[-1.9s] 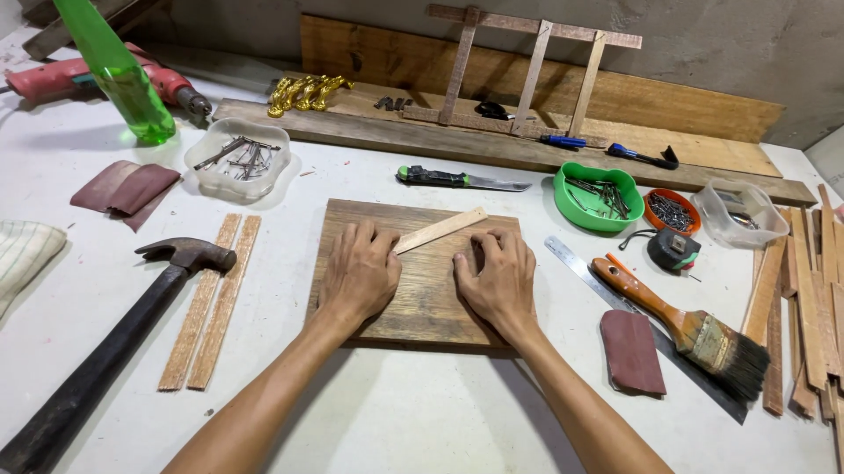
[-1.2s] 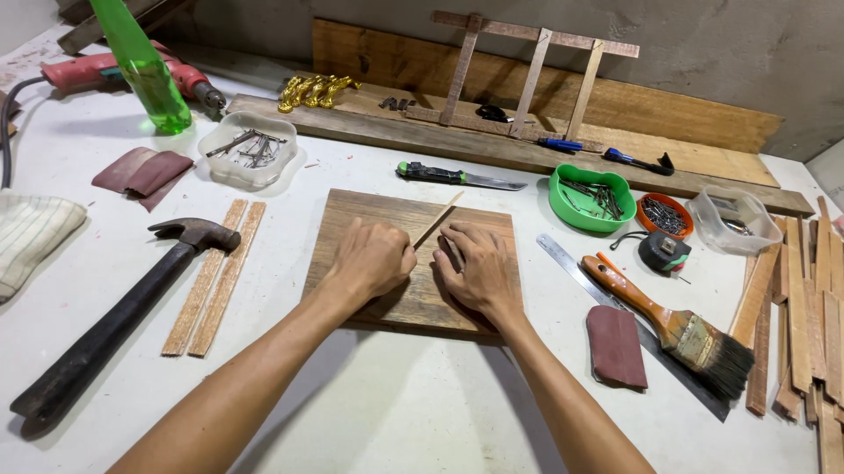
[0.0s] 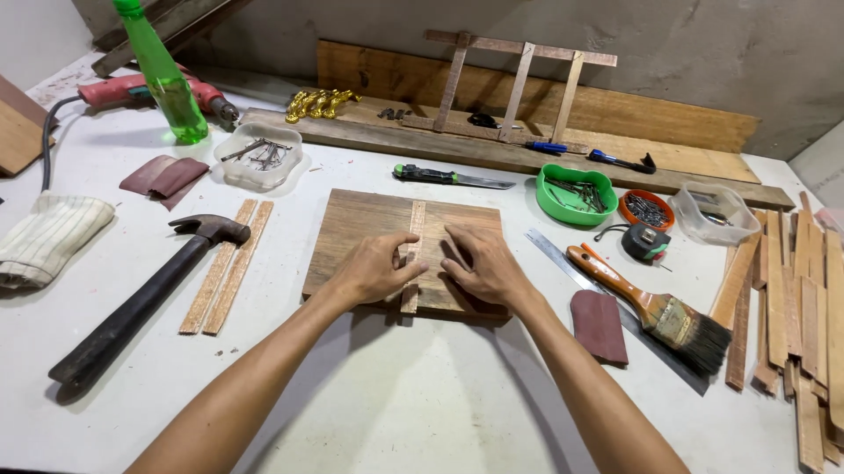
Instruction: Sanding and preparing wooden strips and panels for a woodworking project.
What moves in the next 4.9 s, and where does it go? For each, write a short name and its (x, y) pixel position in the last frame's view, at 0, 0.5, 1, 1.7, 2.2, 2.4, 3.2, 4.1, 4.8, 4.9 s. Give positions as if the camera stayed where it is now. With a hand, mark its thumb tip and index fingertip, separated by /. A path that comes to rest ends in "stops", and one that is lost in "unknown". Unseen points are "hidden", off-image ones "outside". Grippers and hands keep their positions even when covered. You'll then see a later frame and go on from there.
maroon sandpaper block: (599, 327) (599, 327) (588, 326) (586, 285) (455, 237) (411, 233) (378, 258) (379, 248) (376, 248) (379, 229)
left hand: (426, 268)/(414, 240) (563, 283)/(551, 285) (587, 314)/(577, 297) (588, 294)/(573, 231) (444, 212)/(455, 212) (411, 214)/(426, 218) (406, 284)/(416, 260) (419, 260)/(415, 249) (412, 260)/(414, 248) (421, 237)/(420, 221)
right hand: (445, 264)/(449, 224) (593, 301)/(601, 257) (609, 334)/(612, 301) (606, 295)/(607, 266) (471, 245)/(474, 214) (425, 242)/(428, 210) (417, 291)/(427, 228) (415, 296)/(434, 208) stops

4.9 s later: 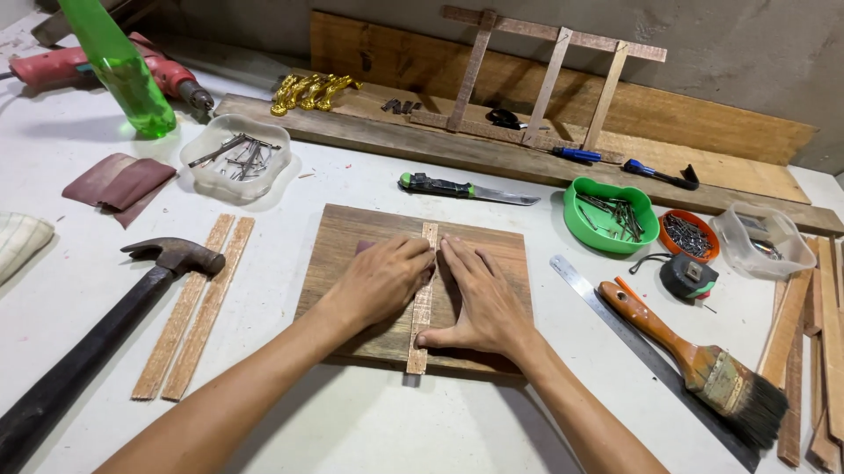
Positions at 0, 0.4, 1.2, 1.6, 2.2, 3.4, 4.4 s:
left hand: (428, 274)/(427, 251) (428, 282)/(427, 263) (432, 264)/(433, 244) (424, 298)/(422, 272) (432, 286)/(431, 265) (433, 285)/(434, 267) (440, 245)/(436, 231)
right hand: (419, 346)/(450, 240) (422, 347)/(454, 241) (420, 341)/(452, 239) (420, 339)/(448, 242) (419, 338)/(437, 243) (421, 337)/(441, 237) (423, 335)/(460, 226)

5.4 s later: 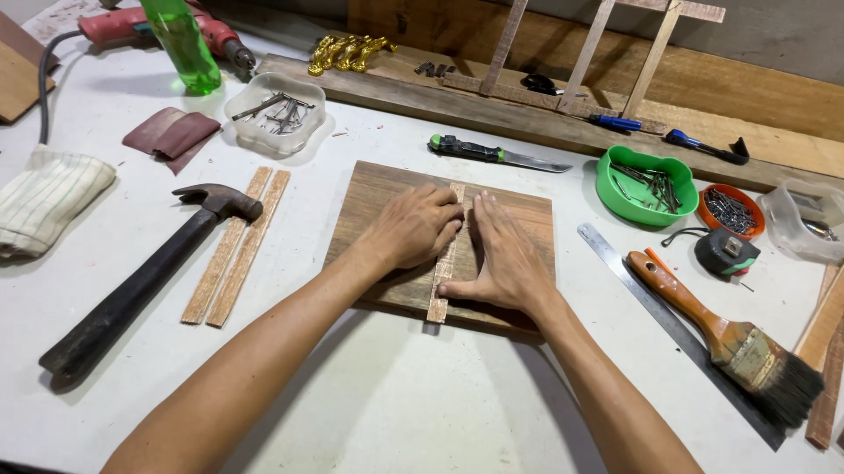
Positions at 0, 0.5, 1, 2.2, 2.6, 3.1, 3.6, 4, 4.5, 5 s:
thin wooden strip: (447, 254) (445, 252) (449, 254) (454, 248) (455, 241) (458, 238) (461, 242) (457, 237) (455, 248) (449, 244)
left hand: (459, 226)/(457, 212) (464, 212)/(459, 203) (444, 280)/(446, 260) (447, 281)/(449, 267) (459, 232)/(460, 219) (459, 260)/(457, 247) (463, 250)/(463, 233) (459, 273)/(459, 259) (469, 232)/(466, 219) (449, 282)/(445, 271)
right hand: (441, 298)/(482, 197) (439, 292)/(477, 201) (447, 295)/(456, 211) (449, 290)/(461, 208) (448, 297)/(461, 201) (453, 298)/(466, 205) (450, 298)/(470, 208) (453, 297)/(468, 207) (449, 299)/(469, 200) (448, 297)/(464, 207)

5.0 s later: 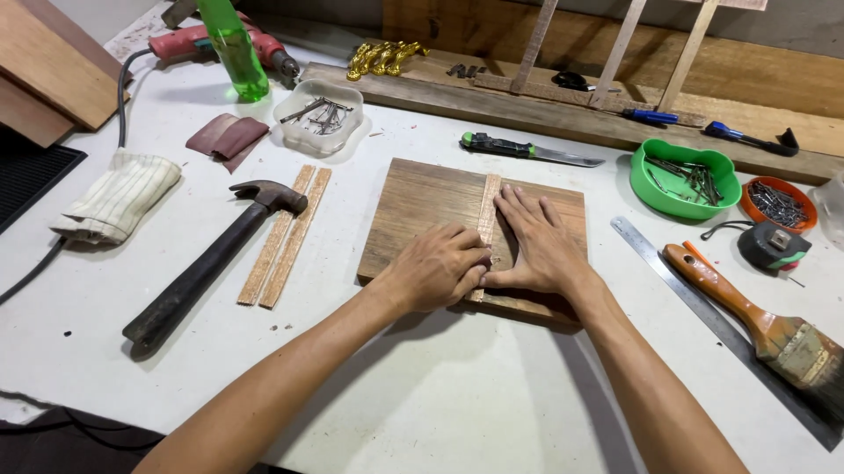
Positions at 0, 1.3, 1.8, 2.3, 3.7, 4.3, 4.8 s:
thin wooden strip: (485, 233) (487, 247) (487, 247) (487, 247) (487, 247) (472, 256) (479, 252)
thick wooden board: (480, 238) (480, 238) (480, 238) (480, 238) (480, 225) (501, 265) (495, 259)
maroon sandpaper block: hidden (502, 213) (678, 301) (683, 344) (692, 339) stops
left hand: (485, 269)/(482, 260) (516, 216)/(513, 206) (704, 281)/(678, 255) (691, 319)/(684, 280) (446, 285)/(456, 229) (425, 214)/(430, 183) (439, 226)/(401, 198)
right hand: (484, 286)/(500, 198) (508, 271)/(529, 204) (703, 319)/(707, 295) (715, 335)/(743, 311) (496, 194)/(517, 169) (529, 225)/(575, 244) (522, 167)/(517, 153)

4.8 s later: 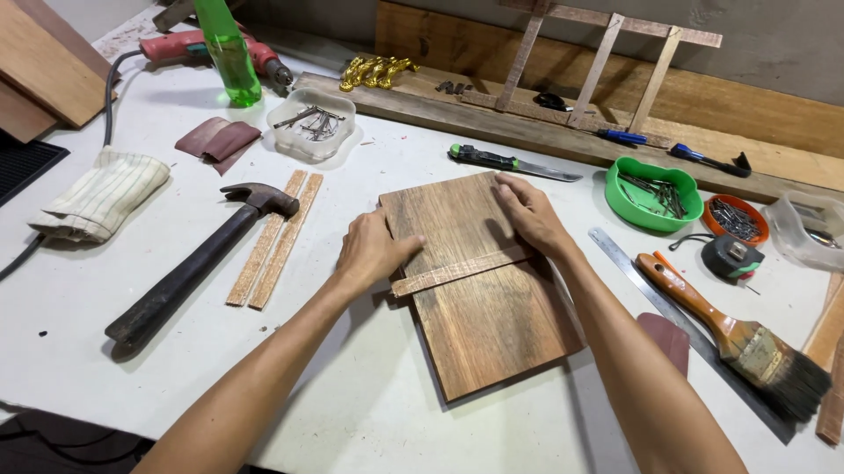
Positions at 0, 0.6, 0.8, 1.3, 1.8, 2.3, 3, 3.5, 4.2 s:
thin wooden strip: (462, 270) (462, 253) (440, 270) stops
thick wooden board: (476, 276) (466, 281) (379, 233) stops
left hand: (421, 243)/(383, 215) (435, 221)/(422, 189) (433, 223)/(417, 186) (439, 228)/(428, 208) (555, 284)/(552, 258) (647, 308)/(644, 283) (728, 205)/(730, 202) (737, 209)/(743, 203) (731, 198)/(742, 195)
right hand: (501, 189)/(496, 175) (515, 227)/(532, 205) (507, 231)/(532, 209) (517, 252)/(536, 230) (610, 315)/(628, 284) (701, 324)/(716, 299) (766, 232)/(770, 218) (762, 219)/(762, 209) (774, 211)/(768, 207)

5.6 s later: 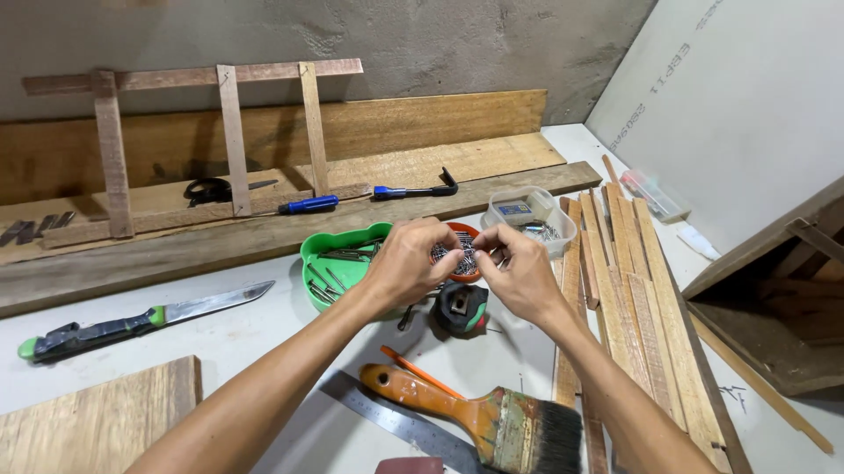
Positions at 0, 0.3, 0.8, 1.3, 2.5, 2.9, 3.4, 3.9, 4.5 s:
small metal nail: hidden (422, 289) (213, 364) (61, 405) (66, 390) hidden hidden hidden hidden
left hand: (460, 257)/(453, 250) (412, 292)/(407, 283) (193, 379)/(198, 362) (35, 403)/(51, 392) (8, 446)/(10, 379) outside outside outside outside
right hand: (479, 253)/(478, 244) (432, 293)/(432, 269) (225, 369)/(233, 357) (79, 409)/(81, 393) (89, 403)/(82, 382) outside outside outside outside

